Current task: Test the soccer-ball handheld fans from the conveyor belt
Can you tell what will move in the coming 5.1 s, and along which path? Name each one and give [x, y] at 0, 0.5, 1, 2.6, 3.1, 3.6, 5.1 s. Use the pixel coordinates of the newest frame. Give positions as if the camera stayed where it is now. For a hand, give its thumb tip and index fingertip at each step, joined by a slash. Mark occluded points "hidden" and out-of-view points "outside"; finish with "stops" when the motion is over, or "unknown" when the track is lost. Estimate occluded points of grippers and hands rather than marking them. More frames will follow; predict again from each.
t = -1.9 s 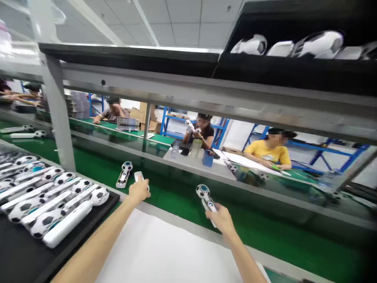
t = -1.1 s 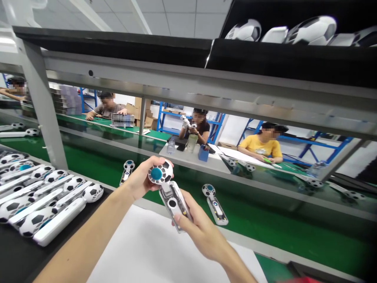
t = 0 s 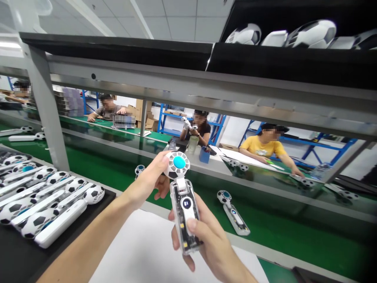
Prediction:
soccer-ball handheld fan: [184, 203] [186, 204] [192, 198] hidden hidden [247, 194] [238, 209]
soccer-ball handheld fan: [139, 172] [139, 172] [139, 172] [182, 158] [185, 160] [186, 159] hidden
left hand: [169, 156]/[178, 158] [171, 158]/[180, 154] [169, 159]/[172, 171] [181, 174]/[177, 152] [185, 177]/[177, 152] [187, 179]/[180, 153] unknown
right hand: [186, 216]/[177, 194] [185, 221]/[182, 190] [190, 212]/[189, 186] unknown

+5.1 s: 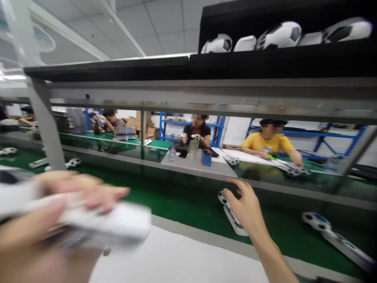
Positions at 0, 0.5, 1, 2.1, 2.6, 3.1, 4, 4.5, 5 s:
soccer-ball handheld fan: hidden hidden [165, 205] [167, 201] [195, 203] [206, 205] [229, 210] stops
right hand: [228, 186]/[226, 179] [207, 198]/[202, 193] [200, 200]/[194, 196] [180, 205]/[177, 208] [201, 207]/[203, 206] [210, 213]/[213, 216] [179, 225]/[180, 226] stops

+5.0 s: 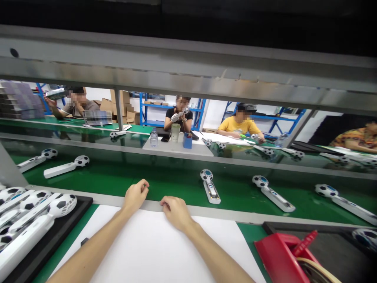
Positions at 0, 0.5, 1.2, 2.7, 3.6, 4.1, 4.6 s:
soccer-ball handheld fan: [66, 167] [66, 167] [66, 167] [101, 170] hidden hidden hidden
soccer-ball handheld fan: [37, 160] [37, 160] [37, 160] [37, 160] [37, 160] [82, 160] [87, 159]
right hand: [160, 205]/[161, 205] [160, 204]/[161, 205] [160, 205]/[161, 205] [159, 204]/[161, 204] [169, 176]/[170, 173] [178, 177]/[179, 164] [195, 166]/[188, 159]

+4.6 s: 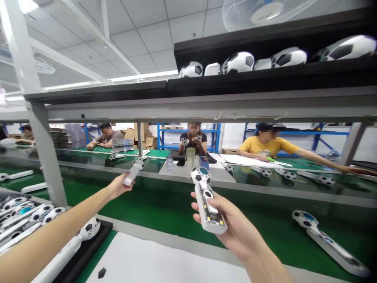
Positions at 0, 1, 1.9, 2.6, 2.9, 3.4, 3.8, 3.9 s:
soccer-ball handheld fan: [207, 200] [234, 194] [185, 196] [185, 199] [184, 198] [181, 200] [178, 201] [178, 201]
soccer-ball handheld fan: [111, 187] hidden [157, 197] [158, 198] [158, 198] [159, 200] stops
right hand: [205, 197]/[199, 189] [225, 201]/[215, 177] [201, 215]/[206, 177] [200, 216]/[204, 178] [200, 220]/[202, 179] [198, 218]/[202, 178] stops

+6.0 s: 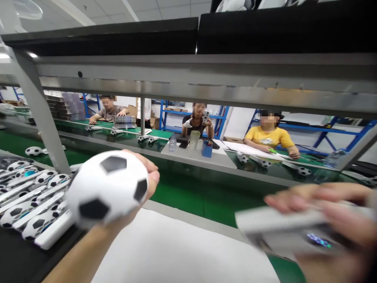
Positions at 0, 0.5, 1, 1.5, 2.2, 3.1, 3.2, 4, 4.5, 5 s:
soccer-ball handheld fan: [306, 233] [206, 200] [219, 190] [222, 198] [293, 226] stops
soccer-ball handheld fan: hidden [149, 185] [154, 184] [157, 186] [200, 189] stops
soccer-ball handheld fan: [77, 167] [77, 167] [77, 167] [77, 167] [97, 171] [137, 167] [155, 171] [169, 199] [173, 191] [177, 193]
right hand: [272, 177]/[275, 172] [203, 187]/[206, 191] [212, 192]/[225, 185] [214, 195]/[215, 188] [214, 197]/[211, 192] [214, 194]/[211, 190] [201, 186]/[199, 184] [172, 215]/[168, 192] [180, 211]/[174, 185] [190, 209]/[182, 180]

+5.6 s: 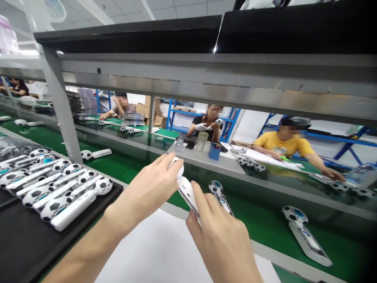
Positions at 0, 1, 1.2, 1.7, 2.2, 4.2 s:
soccer-ball handheld fan: [187, 191] [183, 197] [182, 197] [183, 192] [179, 198] hidden
left hand: [173, 174]/[184, 164] [176, 170]/[186, 164] [173, 172]/[186, 168] [180, 157]/[178, 145] [184, 166]/[179, 145] [164, 154]/[167, 155]
right hand: [205, 210]/[193, 184] [189, 209]/[183, 184] [189, 212]/[184, 184] [193, 206]/[188, 182] [183, 213]/[181, 188] unknown

